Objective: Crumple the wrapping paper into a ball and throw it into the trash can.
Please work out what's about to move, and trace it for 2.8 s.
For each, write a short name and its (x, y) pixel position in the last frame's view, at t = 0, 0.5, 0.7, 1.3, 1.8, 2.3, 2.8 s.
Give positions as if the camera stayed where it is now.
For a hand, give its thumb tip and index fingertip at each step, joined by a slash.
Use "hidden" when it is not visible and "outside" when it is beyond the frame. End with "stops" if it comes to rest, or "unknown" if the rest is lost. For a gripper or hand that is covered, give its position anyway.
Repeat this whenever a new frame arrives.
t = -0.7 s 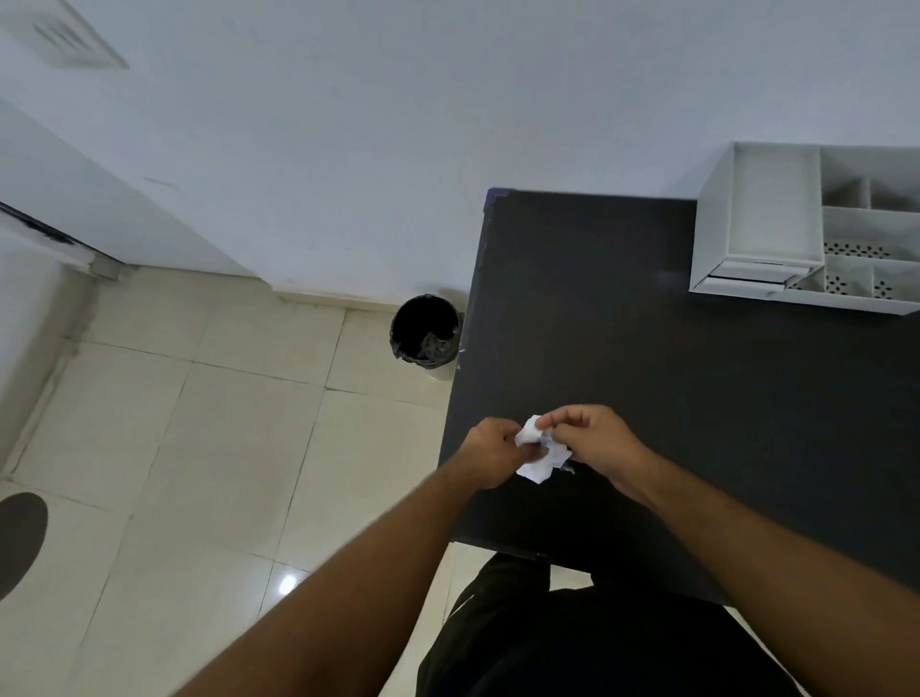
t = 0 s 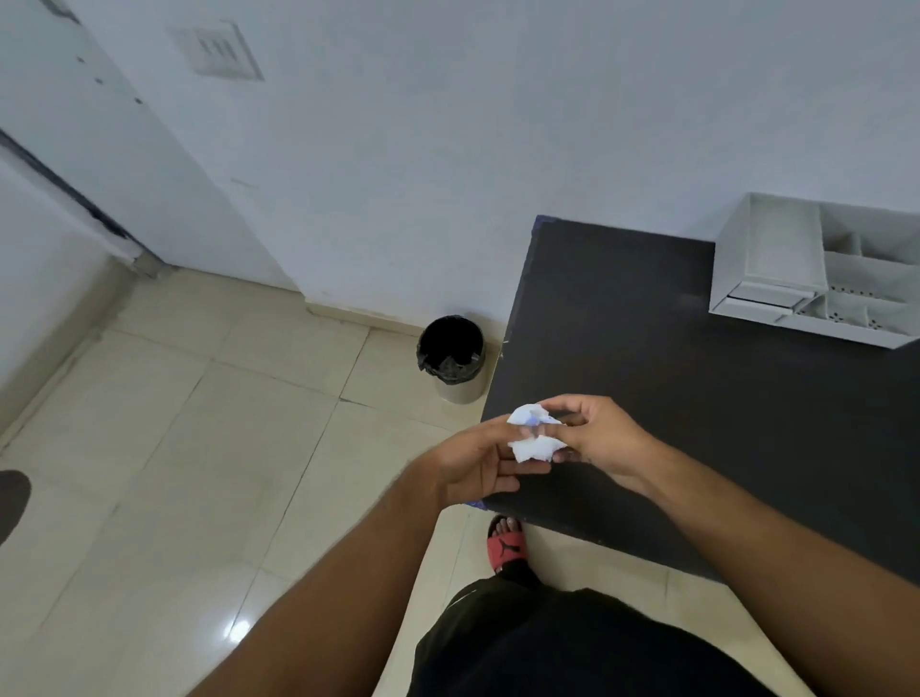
crumpled white paper: (535, 433) (412, 497) (369, 479) (300, 404) (355, 308) (422, 300) (449, 332)
left hand: (535, 430)/(545, 426) (422, 498)/(416, 498) (373, 479)/(378, 483) (308, 410)/(319, 405) (347, 311)/(353, 314) (396, 296)/(397, 286) (415, 338)/(417, 320)
right hand: (536, 432)/(530, 411) (406, 517)/(403, 500) (354, 501)/(356, 465) (295, 395)/(262, 388) (344, 316)/(350, 304) (423, 299)/(431, 295) (448, 335)/(460, 330)

